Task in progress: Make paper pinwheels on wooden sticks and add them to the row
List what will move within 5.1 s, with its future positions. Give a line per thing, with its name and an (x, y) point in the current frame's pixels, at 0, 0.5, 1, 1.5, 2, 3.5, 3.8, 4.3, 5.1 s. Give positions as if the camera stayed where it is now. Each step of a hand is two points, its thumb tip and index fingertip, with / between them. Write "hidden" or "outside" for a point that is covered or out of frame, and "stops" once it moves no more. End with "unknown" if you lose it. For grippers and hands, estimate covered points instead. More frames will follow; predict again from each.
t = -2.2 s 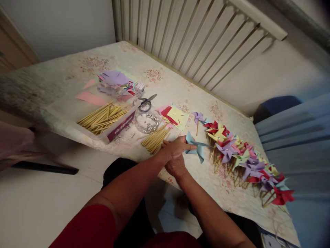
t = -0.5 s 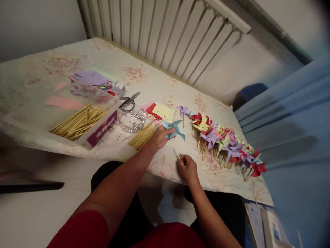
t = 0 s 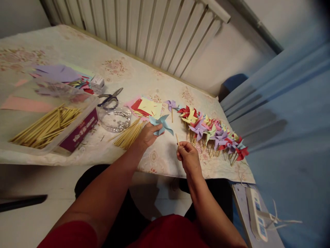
thin wooden stick: (179, 147) (182, 147) (184, 147) (186, 149) (186, 150) (187, 152) stops
right hand: (178, 147)/(178, 146) (181, 145)/(181, 141) (184, 143)/(183, 140) (184, 142)/(185, 145) (186, 142)/(188, 147) stops

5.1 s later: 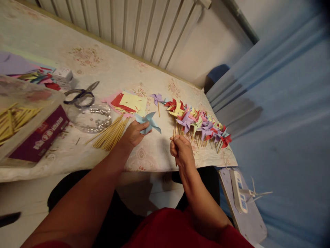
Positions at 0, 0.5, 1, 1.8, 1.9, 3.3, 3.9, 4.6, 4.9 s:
thin wooden stick: (175, 147) (173, 147) (173, 146) (161, 147) (161, 147) (170, 145) (171, 149) stops
right hand: (174, 137)/(173, 139) (172, 137)/(172, 140) (171, 139)/(170, 134) (166, 141)/(165, 136) (164, 146)/(159, 139) (169, 141)/(167, 139) stops

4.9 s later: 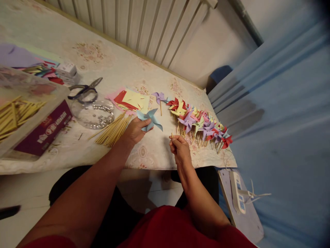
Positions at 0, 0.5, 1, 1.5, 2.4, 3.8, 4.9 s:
light blue paper pinwheel: (150, 120) (150, 136) (145, 138) stops
thin wooden stick: (173, 148) (182, 155) (195, 162) (204, 171) (205, 162) (204, 163) (201, 160)
left hand: (152, 120)/(149, 116) (151, 136)/(148, 132) (148, 138)/(144, 134) (148, 140)/(143, 137) (147, 140)/(143, 137) (146, 140)/(144, 136) (146, 139)/(144, 134)
right hand: (173, 138)/(171, 138) (182, 143)/(179, 143) (196, 148)/(193, 148) (205, 157)/(200, 153) (206, 153)/(201, 153) (205, 154)/(200, 156) (203, 154)/(197, 154)

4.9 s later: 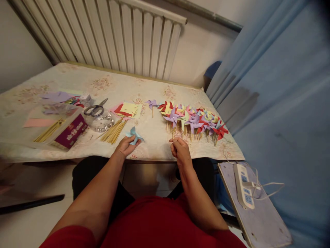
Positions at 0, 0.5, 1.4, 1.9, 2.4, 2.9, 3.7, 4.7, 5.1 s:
right hand: (173, 140)/(171, 141) (173, 140)/(171, 143) (171, 142)/(168, 141) (170, 142)/(168, 142) (169, 144)/(167, 142) (168, 144)/(168, 144) (168, 145)/(167, 146) (169, 145)/(167, 147) (170, 143)/(169, 147)

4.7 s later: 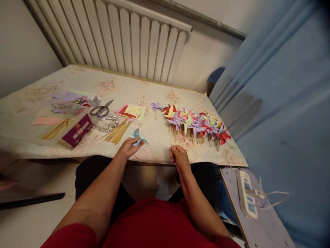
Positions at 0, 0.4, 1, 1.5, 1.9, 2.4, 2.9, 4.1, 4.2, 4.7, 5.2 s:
light blue paper pinwheel: (138, 138) (138, 138) (138, 138) (138, 138) (138, 138) (139, 138) (148, 135) (147, 134) (147, 134) (145, 134) (145, 136)
thin wooden stick: (172, 153) (174, 154) (174, 155) (175, 156) (175, 156) (175, 154) (165, 148) (153, 144) (152, 143) (150, 144) (150, 143)
left hand: (139, 138)/(138, 133) (139, 138)/(137, 134) (139, 138)/(137, 135) (139, 138)/(137, 135) (139, 138)/(137, 135) (140, 138)/(138, 135) (150, 136)/(150, 135) (147, 133)/(147, 134) stops
right hand: (172, 147)/(170, 150) (173, 146)/(172, 149) (173, 146)/(171, 146) (173, 148)/(170, 142) (173, 147)/(171, 141) (174, 145)/(172, 142) (163, 141)/(163, 137) (151, 137)/(153, 135) (150, 137)/(153, 135) (148, 138)/(150, 137) (147, 139)/(149, 138)

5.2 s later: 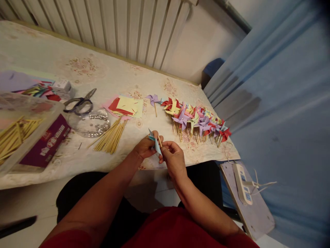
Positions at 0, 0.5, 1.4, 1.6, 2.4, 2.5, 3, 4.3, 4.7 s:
light blue paper pinwheel: (156, 143) (156, 143) (156, 142) (156, 142) (157, 142) (157, 143) (157, 142) (158, 142) (154, 132)
thin wooden stick: (164, 152) (164, 153) (164, 153) (164, 153) (165, 153) (165, 154) (165, 154) (165, 153) (162, 144)
left hand: (159, 140)/(154, 141) (159, 140)/(154, 141) (158, 141)/(154, 141) (158, 141)/(154, 141) (159, 141)/(155, 141) (159, 141)/(155, 141) (160, 142)/(157, 140) (160, 141)/(157, 140) (155, 132)/(153, 129)

